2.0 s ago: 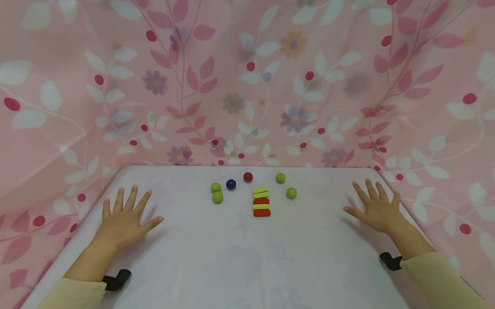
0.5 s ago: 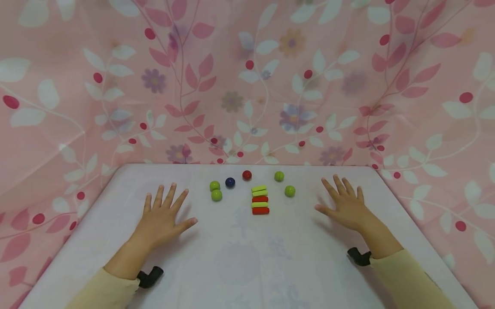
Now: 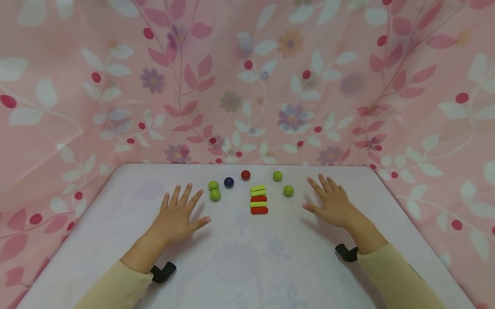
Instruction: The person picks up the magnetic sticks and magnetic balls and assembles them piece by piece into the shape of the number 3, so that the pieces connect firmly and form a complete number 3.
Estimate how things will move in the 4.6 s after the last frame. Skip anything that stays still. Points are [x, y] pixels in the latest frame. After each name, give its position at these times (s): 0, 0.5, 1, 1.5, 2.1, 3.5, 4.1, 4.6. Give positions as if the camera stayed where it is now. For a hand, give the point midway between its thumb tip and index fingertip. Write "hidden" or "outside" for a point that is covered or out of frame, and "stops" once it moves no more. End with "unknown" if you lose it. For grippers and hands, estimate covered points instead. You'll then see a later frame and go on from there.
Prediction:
green magnetic ball: [288, 191] [288, 191] [288, 191] [288, 191] [288, 191] [288, 192] [289, 196] [286, 203]
left hand: [203, 206] [213, 207] [228, 208] [238, 205] [249, 208] [257, 213] [256, 214] [252, 217]
right hand: [306, 193] [294, 194] [288, 193] [287, 191] [285, 190] [284, 191] [286, 196] [284, 204]

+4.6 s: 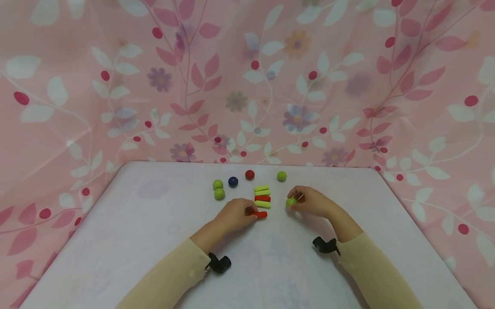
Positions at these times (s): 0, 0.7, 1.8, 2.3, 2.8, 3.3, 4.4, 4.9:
green magnetic ball: [291, 203] [282, 212] [275, 220] [273, 222] stops
left hand: [256, 217] [257, 222] [257, 224] [255, 224] [254, 224] [252, 224] [228, 207] [215, 193]
right hand: [288, 204] [278, 214] [271, 223] stops

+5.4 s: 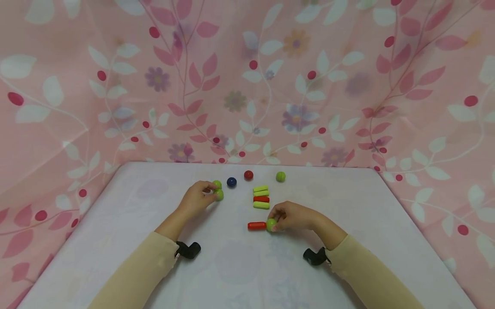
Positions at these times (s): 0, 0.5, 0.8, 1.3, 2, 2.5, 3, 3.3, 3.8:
green magnetic ball: [219, 195] [219, 196] [219, 197] [223, 206] [235, 223] [240, 225] stops
left hand: [216, 193] [217, 195] [217, 196] [222, 207] [234, 224] [238, 226] [241, 227] stops

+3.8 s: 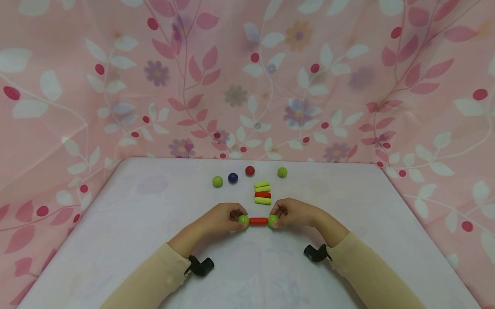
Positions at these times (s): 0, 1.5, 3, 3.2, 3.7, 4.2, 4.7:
yellow magnetic stick: [263, 201] [263, 201] [273, 202] [275, 203] stops
right hand: [272, 223] [268, 201] [277, 201] stops

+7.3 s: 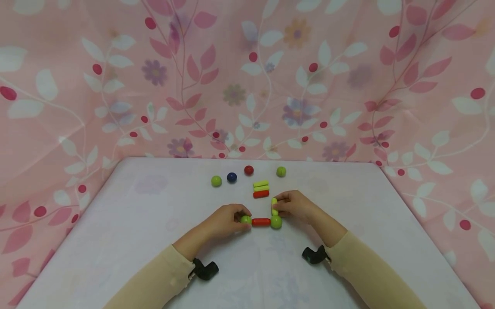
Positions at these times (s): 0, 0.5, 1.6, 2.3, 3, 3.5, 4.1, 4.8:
green magnetic ball: [281, 172] [281, 172] [281, 172] [281, 172] [281, 171] [281, 176] [278, 186] [278, 194]
right hand: [271, 204] [278, 206] [289, 179] [285, 167] [280, 168] [279, 173] [277, 183] [276, 190]

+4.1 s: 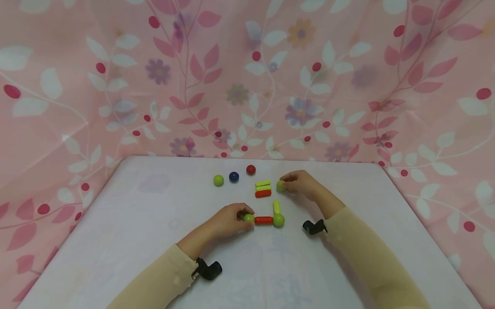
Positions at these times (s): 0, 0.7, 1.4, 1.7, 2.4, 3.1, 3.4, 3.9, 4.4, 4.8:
green magnetic ball: [281, 186] [281, 194] [278, 194] [277, 194] stops
left hand: [253, 221] [260, 220] [263, 222] stops
right hand: [279, 183] [278, 190] [277, 190] [275, 190] [273, 193] [275, 196] [277, 196] [280, 198] [280, 206] [278, 210]

